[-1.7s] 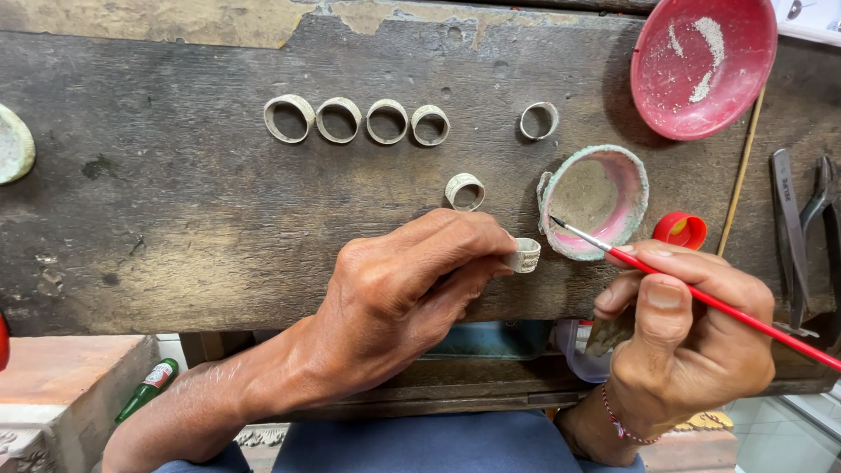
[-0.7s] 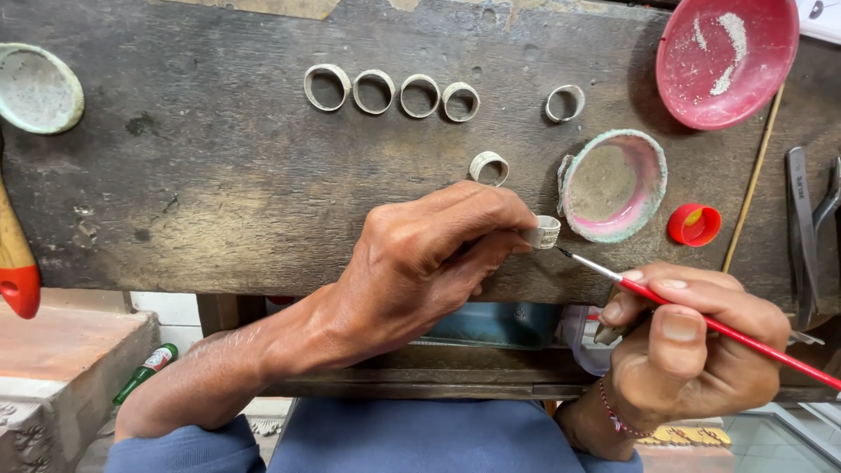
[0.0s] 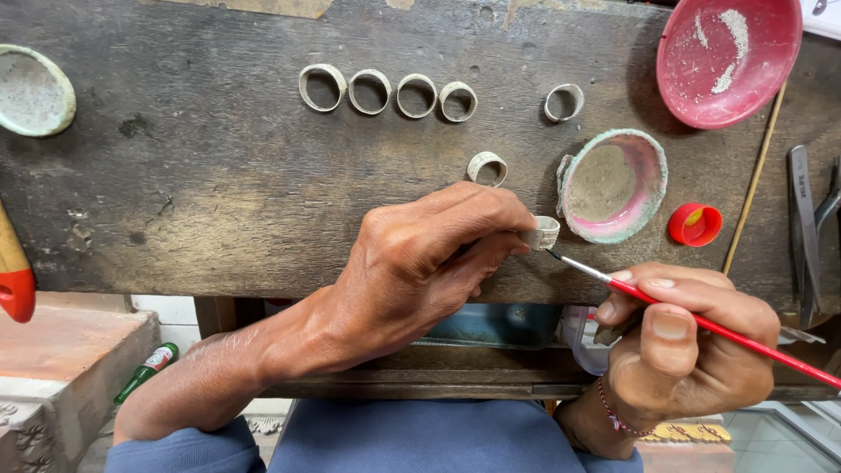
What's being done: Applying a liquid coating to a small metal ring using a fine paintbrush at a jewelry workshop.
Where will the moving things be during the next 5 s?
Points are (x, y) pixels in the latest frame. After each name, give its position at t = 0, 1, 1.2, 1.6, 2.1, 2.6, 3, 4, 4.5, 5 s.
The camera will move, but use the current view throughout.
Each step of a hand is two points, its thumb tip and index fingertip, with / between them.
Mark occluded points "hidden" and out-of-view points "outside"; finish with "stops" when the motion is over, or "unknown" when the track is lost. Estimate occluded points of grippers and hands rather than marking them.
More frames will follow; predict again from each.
wide patterned silver ring: (543, 233) (543, 231) (543, 232) (548, 239) (563, 265) (557, 259) (551, 259) (552, 236) stops
fine red-handled paintbrush: (694, 319) (695, 318) (695, 317) (725, 352) (637, 297) (626, 295) (620, 293) (733, 272) (718, 256) (716, 255)
left hand: (511, 231)/(524, 234) (514, 234)/(524, 234) (514, 233)/(526, 235) (520, 243)/(530, 236) (542, 274)/(542, 258) (535, 261)/(545, 245) (525, 254)/(534, 250) (522, 240)/(535, 226) stops
right hand: (668, 303)/(665, 293) (676, 302)/(668, 293) (674, 301)/(670, 291) (699, 328)/(710, 303) (576, 274)/(623, 251) (578, 279)/(605, 256) (571, 272)/(601, 255) (714, 255)/(695, 239) (701, 238)/(690, 233) (704, 238)/(691, 236)

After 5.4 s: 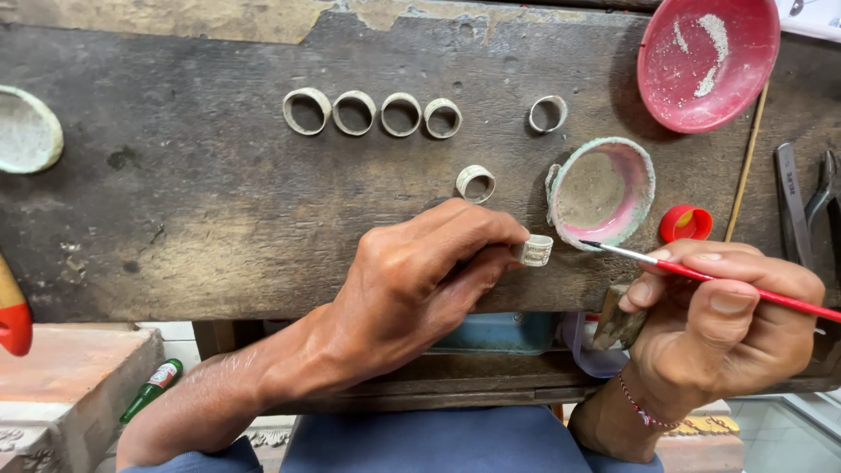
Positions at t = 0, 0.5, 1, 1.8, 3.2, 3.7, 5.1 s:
fine red-handled paintbrush: (723, 284) (696, 354) (690, 350) stops
right hand: (739, 277)/(711, 267) (681, 349)/(675, 318) (671, 342)/(662, 312) (669, 339)/(665, 312) (675, 335)/(670, 306) (668, 332)/(660, 309) (672, 337)/(668, 310)

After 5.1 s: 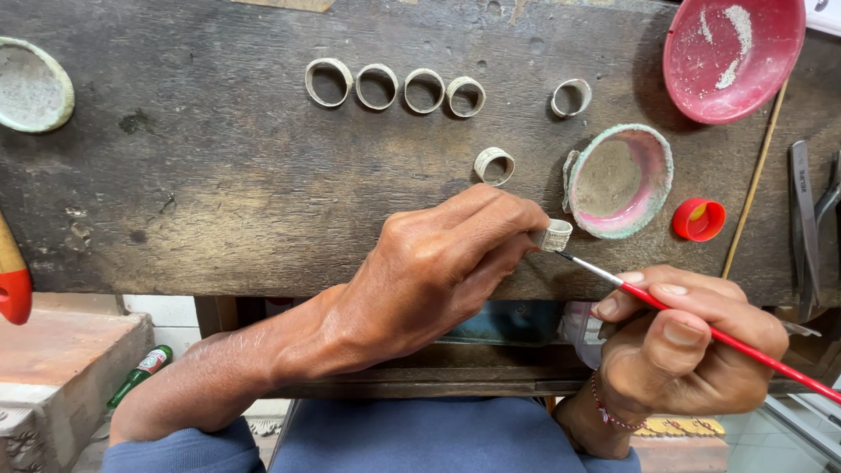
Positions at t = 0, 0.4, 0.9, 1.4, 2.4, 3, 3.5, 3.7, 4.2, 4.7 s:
fine red-handled paintbrush: (703, 330) (703, 330) (705, 330) (703, 339) (701, 333) (708, 332) (708, 330) (725, 330) (737, 271) (728, 267)
right hand: (693, 320)/(683, 297) (691, 316)/(681, 295) (697, 318)/(689, 295) (688, 325)/(679, 303) (691, 321)/(681, 299) (705, 326)/(690, 301) (700, 319)/(690, 296) (724, 315)/(700, 300) (708, 246)/(698, 231) (693, 239)/(688, 227)

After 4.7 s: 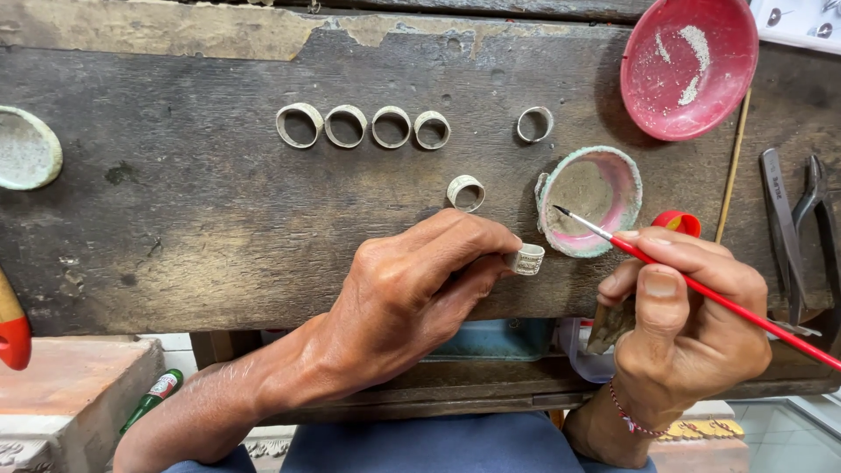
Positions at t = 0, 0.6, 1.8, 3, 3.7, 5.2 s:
fine red-handled paintbrush: (696, 285) (708, 308) (683, 350) (677, 348) (676, 347) (679, 355)
right hand: (660, 259)/(658, 245) (694, 296)/(683, 282) (654, 335)/(650, 317) stops

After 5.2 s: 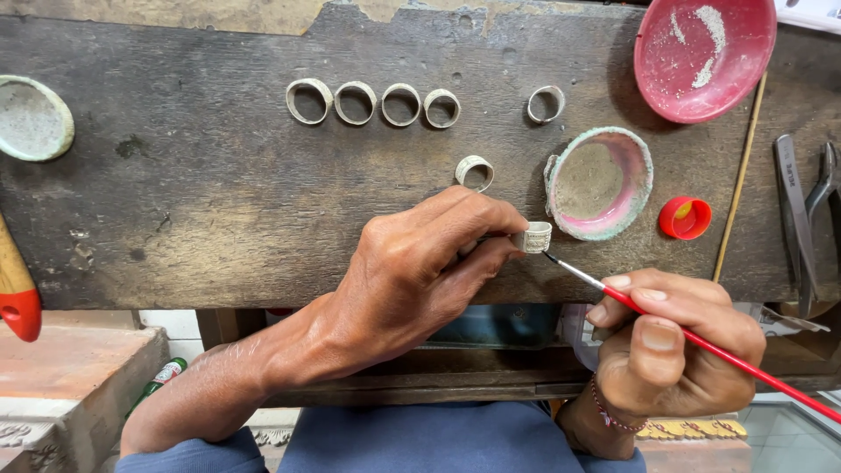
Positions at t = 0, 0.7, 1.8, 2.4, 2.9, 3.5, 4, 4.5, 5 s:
fine red-handled paintbrush: (687, 335) (686, 338) (709, 295) (701, 285) (710, 309) (702, 285) (696, 279) (707, 316) (691, 332)
right hand: (659, 312)/(657, 302) (661, 316)/(659, 306) (673, 264)/(667, 256) (663, 255)/(658, 242) (686, 290)/(679, 279) (665, 253)/(660, 240) (657, 248)/(657, 233) (686, 299)/(681, 290) (664, 314)/(660, 299)

